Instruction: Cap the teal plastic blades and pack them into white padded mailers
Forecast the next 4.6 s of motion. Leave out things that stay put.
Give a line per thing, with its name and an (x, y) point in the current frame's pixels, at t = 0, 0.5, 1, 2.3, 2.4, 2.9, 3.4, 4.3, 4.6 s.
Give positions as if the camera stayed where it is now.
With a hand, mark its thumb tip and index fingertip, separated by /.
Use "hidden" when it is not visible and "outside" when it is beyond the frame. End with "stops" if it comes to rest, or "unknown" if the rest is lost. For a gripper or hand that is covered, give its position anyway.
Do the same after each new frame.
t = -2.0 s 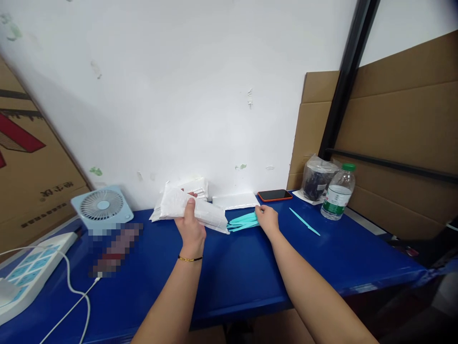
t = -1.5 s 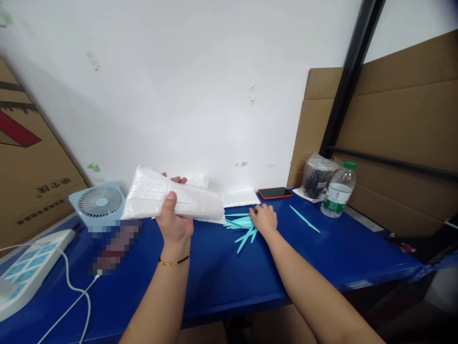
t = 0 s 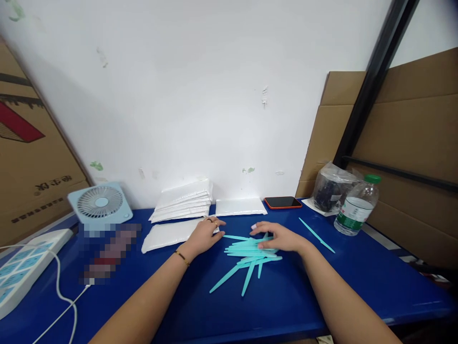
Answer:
teal plastic blade: (237, 238) (246, 227) (243, 224) (243, 224) (243, 224) hidden hidden hidden hidden
left hand: (224, 233)/(225, 225) (233, 230)/(231, 231) (244, 239)/(241, 237) (248, 243)/(244, 251) (243, 239)/(242, 241) (242, 234)/(240, 237) (237, 234)/(236, 232) (238, 232)/(235, 228) (220, 255)/(209, 251)
right hand: (261, 246)/(252, 235) (259, 229)/(260, 229) (269, 240)/(270, 237) (287, 237)/(287, 235) (288, 236)/(288, 234) (266, 230)/(267, 229) (253, 249)/(249, 244) (271, 230)/(271, 230) (266, 233)/(266, 233)

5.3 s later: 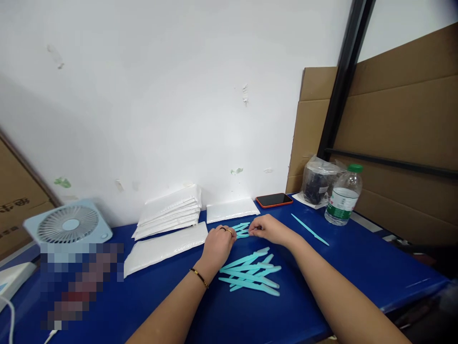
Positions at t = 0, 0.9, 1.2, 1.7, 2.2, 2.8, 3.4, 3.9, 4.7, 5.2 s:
left hand: (235, 237)/(236, 237) (233, 242)/(232, 230) (236, 239)/(236, 235) (239, 248)/(234, 244) (236, 247)/(231, 247) (240, 252)/(238, 253) (248, 268)/(244, 270) (242, 270)/(238, 260) (249, 279)/(243, 278) (242, 253)/(233, 232)
right hand: (252, 233)/(250, 235) (265, 247)/(263, 241) (258, 250)/(258, 246) (261, 254)/(261, 248) (262, 244)/(265, 240) (263, 252)/(264, 248) (267, 265)/(264, 261) (264, 240)/(266, 239) (265, 267)/(264, 260) (267, 247)/(267, 242)

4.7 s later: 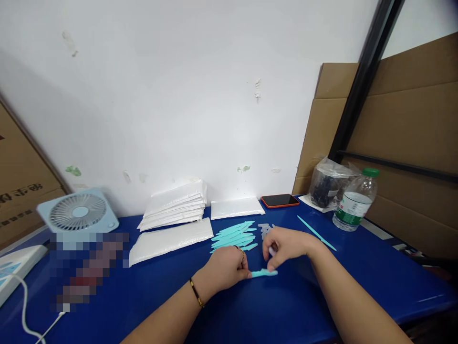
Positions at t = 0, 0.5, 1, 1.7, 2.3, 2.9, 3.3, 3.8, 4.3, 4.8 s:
teal plastic blade: hidden hidden hidden hidden hidden (246, 244) (236, 226) (232, 221) stops
clear plastic blade cap: hidden hidden hidden hidden hidden (257, 222) (256, 218) (254, 217) (249, 220) (246, 220)
left hand: (252, 278)/(246, 277) (246, 252)/(237, 231) (242, 250)/(240, 231) (238, 254)/(238, 233) (242, 261)/(242, 236) (233, 243)/(233, 247) (220, 228)/(222, 231) (214, 221)/(218, 223) stops
right hand: (270, 268)/(268, 261) (272, 248)/(272, 243) (289, 208)/(273, 196) (289, 209)/(273, 200) (282, 207)/(273, 200) (259, 223)/(260, 223) (256, 216)/(254, 215) (255, 213)/(253, 213) (252, 216)/(249, 215) (251, 218)/(247, 217)

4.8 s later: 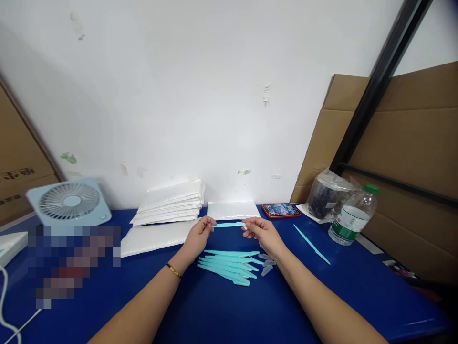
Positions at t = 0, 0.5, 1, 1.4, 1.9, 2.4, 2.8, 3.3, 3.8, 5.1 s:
teal plastic blade: (232, 252) (232, 252) (231, 248) (229, 233) (229, 235) (239, 237) stops
teal plastic blade: hidden hidden hidden hidden hidden (239, 254) (236, 247) (237, 246) (237, 244) (237, 238)
clear plastic blade cap: hidden (259, 236) (256, 235) (249, 227) (241, 231) (253, 233) hidden hidden hidden hidden
left hand: (212, 224)/(216, 225) (221, 238)/(222, 233) (224, 245)/(223, 248) (224, 235)/(222, 244) (225, 240)/(223, 250) (226, 249)/(227, 247) (223, 248)/(224, 250) (222, 248)/(222, 250) (220, 246)/(219, 249) (226, 252)/(225, 252)
right hand: (247, 224)/(243, 222) (262, 232)/(260, 232) (259, 233)/(258, 235) (252, 227)/(250, 229) (246, 232)/(241, 235) (260, 230)/(258, 233) (258, 245)/(256, 245) (261, 238)/(259, 237) (258, 242)/(258, 242) (253, 248)/(249, 249)

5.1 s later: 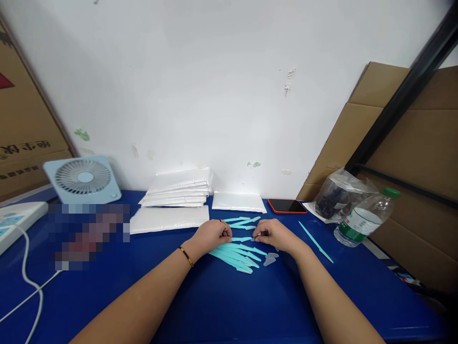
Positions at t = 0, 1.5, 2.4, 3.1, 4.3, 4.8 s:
clear plastic blade cap: hidden (268, 260) (268, 260) (268, 260) (270, 264) (267, 247)
left hand: (230, 240)/(230, 240) (232, 222)/(228, 227) (230, 225)/(229, 225) (233, 239)/(231, 242) (235, 242)/(234, 237) (231, 242)/(228, 241)
right hand: (257, 239)/(254, 240) (260, 225)/(259, 223) (263, 223)/(261, 222) (266, 225)/(264, 225) (270, 259)/(267, 250) (274, 253)/(266, 252)

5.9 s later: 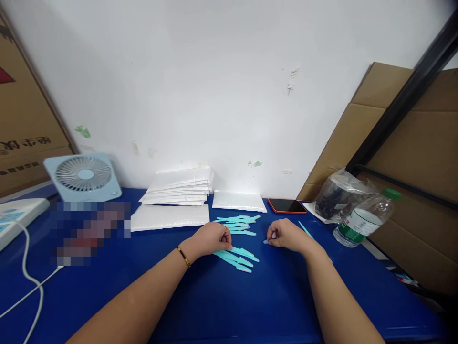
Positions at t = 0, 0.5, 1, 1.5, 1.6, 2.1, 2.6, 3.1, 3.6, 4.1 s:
teal plastic blade: (241, 251) (235, 240) (236, 241) (236, 241) (237, 241) (237, 238) (240, 234) hidden hidden hidden
teal plastic blade: hidden (240, 251) (240, 251) (240, 251) (240, 251) (240, 251) (242, 250) (239, 244) (238, 243) (239, 238)
clear plastic blade cap: (268, 241) (270, 255) (256, 242) (252, 243) (250, 241) (248, 239) hidden hidden hidden hidden
clear plastic blade cap: hidden hidden hidden hidden hidden hidden (274, 234) (262, 243) (257, 248) (250, 239)
left hand: (232, 249)/(229, 249) (229, 242)/(228, 241) (229, 241)/(228, 241) (229, 241)/(228, 241) (229, 241)/(228, 241) (232, 239)/(231, 239) (233, 250)/(232, 248) (232, 245)/(228, 244) (231, 244)/(228, 243) (232, 239)/(230, 240)
right hand: (272, 243)/(269, 242) (274, 261)/(267, 252) (263, 245)/(261, 245) (255, 246)/(256, 244) (255, 245)/(256, 243) (248, 243)/(252, 243) (280, 241)/(277, 239) (266, 244)/(267, 243) (263, 253)/(263, 249) (252, 240)/(252, 241)

